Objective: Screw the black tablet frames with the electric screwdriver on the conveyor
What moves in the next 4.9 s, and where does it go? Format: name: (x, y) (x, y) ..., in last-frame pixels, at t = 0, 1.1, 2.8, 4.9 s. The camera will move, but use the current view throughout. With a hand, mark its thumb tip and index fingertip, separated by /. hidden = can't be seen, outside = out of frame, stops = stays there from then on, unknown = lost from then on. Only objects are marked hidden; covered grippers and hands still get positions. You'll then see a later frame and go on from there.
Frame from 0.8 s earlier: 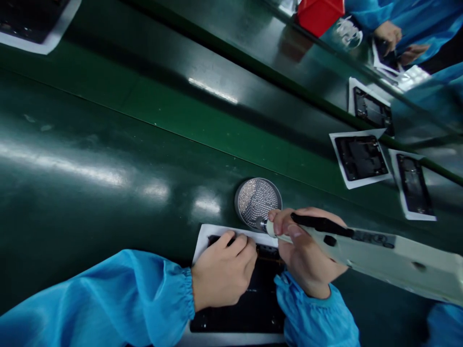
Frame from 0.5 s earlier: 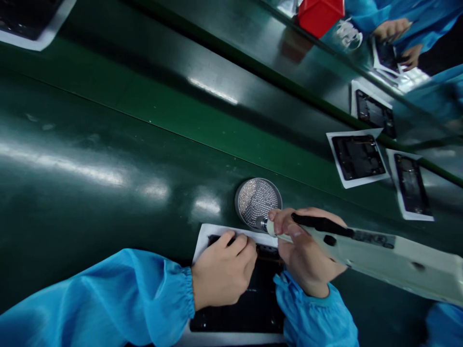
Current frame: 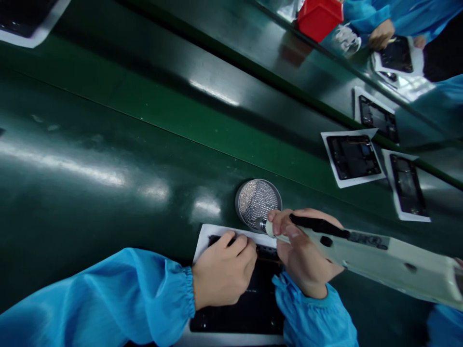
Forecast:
white electric screwdriver: (360, 251) (360, 302) hidden outside
black tablet frame on white sheet: (242, 289) (240, 290) (256, 95) (112, 30)
black tablet frame on white sheet: (353, 156) (353, 156) (353, 156) (270, 307)
left hand: (252, 272)/(257, 247) (251, 268)/(250, 251) (261, 107)/(261, 93) (187, 303)/(198, 270)
right hand: (289, 225)/(302, 214) (289, 264)/(300, 254) unknown

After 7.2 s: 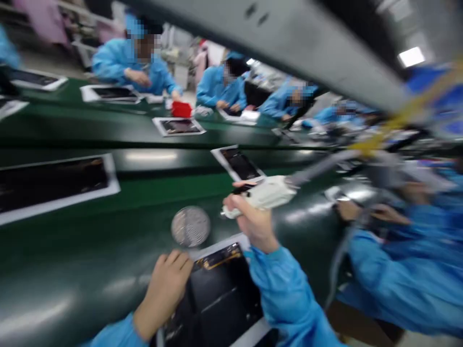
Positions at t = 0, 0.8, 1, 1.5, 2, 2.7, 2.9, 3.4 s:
white electric screwdriver: hidden (244, 238) (243, 240) (239, 241) (236, 246) (221, 220) (219, 220) (217, 219)
black tablet frame on white sheet: (216, 299) (214, 309) (213, 308) (212, 310) (212, 312) stops
left hand: (181, 273)/(191, 271) (204, 267)/(202, 270) (205, 268)/(202, 271) (204, 277)/(202, 273) (206, 281)/(203, 278) (208, 283)/(208, 268) stops

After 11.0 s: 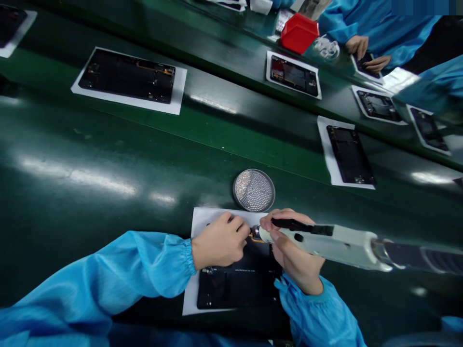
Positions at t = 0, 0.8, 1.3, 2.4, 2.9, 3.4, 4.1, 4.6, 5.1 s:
white electric screwdriver: (326, 244) (348, 245) (314, 208) (313, 208) (320, 246) (315, 242) (385, 242) hidden hidden
black tablet frame on white sheet: (241, 270) (239, 263) (235, 256) (234, 257) (233, 258) (233, 260) (247, 265) (253, 258) (234, 250)
left hand: (247, 242)/(237, 240) (246, 242)/(242, 235) (249, 242)/(246, 231) (246, 243)/(245, 233) (244, 238)/(239, 235) (244, 239)/(238, 236) (233, 228)/(234, 228) (222, 211)/(226, 211) (204, 205)/(216, 207)
right hand: (272, 229)/(276, 219) (284, 222)/(291, 211) (270, 198)/(278, 189) (268, 198)/(276, 189) (268, 230)/(273, 219) (264, 229)/(269, 218) (307, 216)/(321, 207) unknown

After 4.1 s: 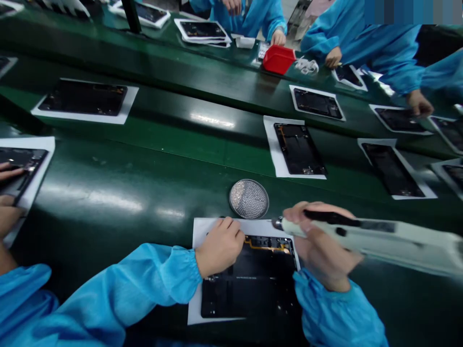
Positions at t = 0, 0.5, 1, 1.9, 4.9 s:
black tablet frame on white sheet: (250, 277) (275, 282) (255, 275) (195, 124) (156, 118)
black tablet frame on white sheet: (298, 148) (298, 148) (298, 148) (298, 148) (248, 279)
left hand: (236, 241)/(237, 241) (225, 224)/(228, 224) (205, 218)/(217, 219) (194, 105)/(192, 98) (235, 251)/(233, 250)

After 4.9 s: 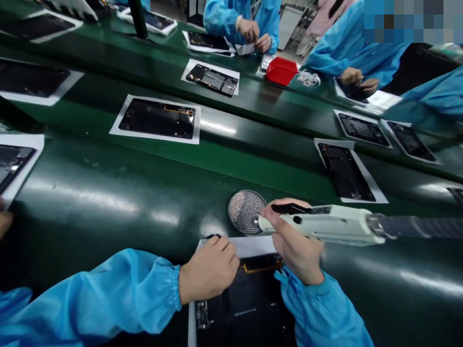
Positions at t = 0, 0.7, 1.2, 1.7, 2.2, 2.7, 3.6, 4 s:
white electric screwdriver: hidden (308, 218) (313, 222) (340, 277) (340, 280) (314, 271) (308, 268) (305, 270)
black tablet frame on white sheet: (245, 308) (224, 283) (224, 286) (233, 295) (226, 291) (219, 285) (216, 287) (215, 287)
left hand: (231, 268)/(229, 265) (237, 262)/(234, 263) (237, 260)/(233, 261) (231, 250)/(232, 251) (237, 257)/(230, 259) (236, 274)/(236, 258) (236, 280)/(238, 259) (237, 278)/(237, 258)

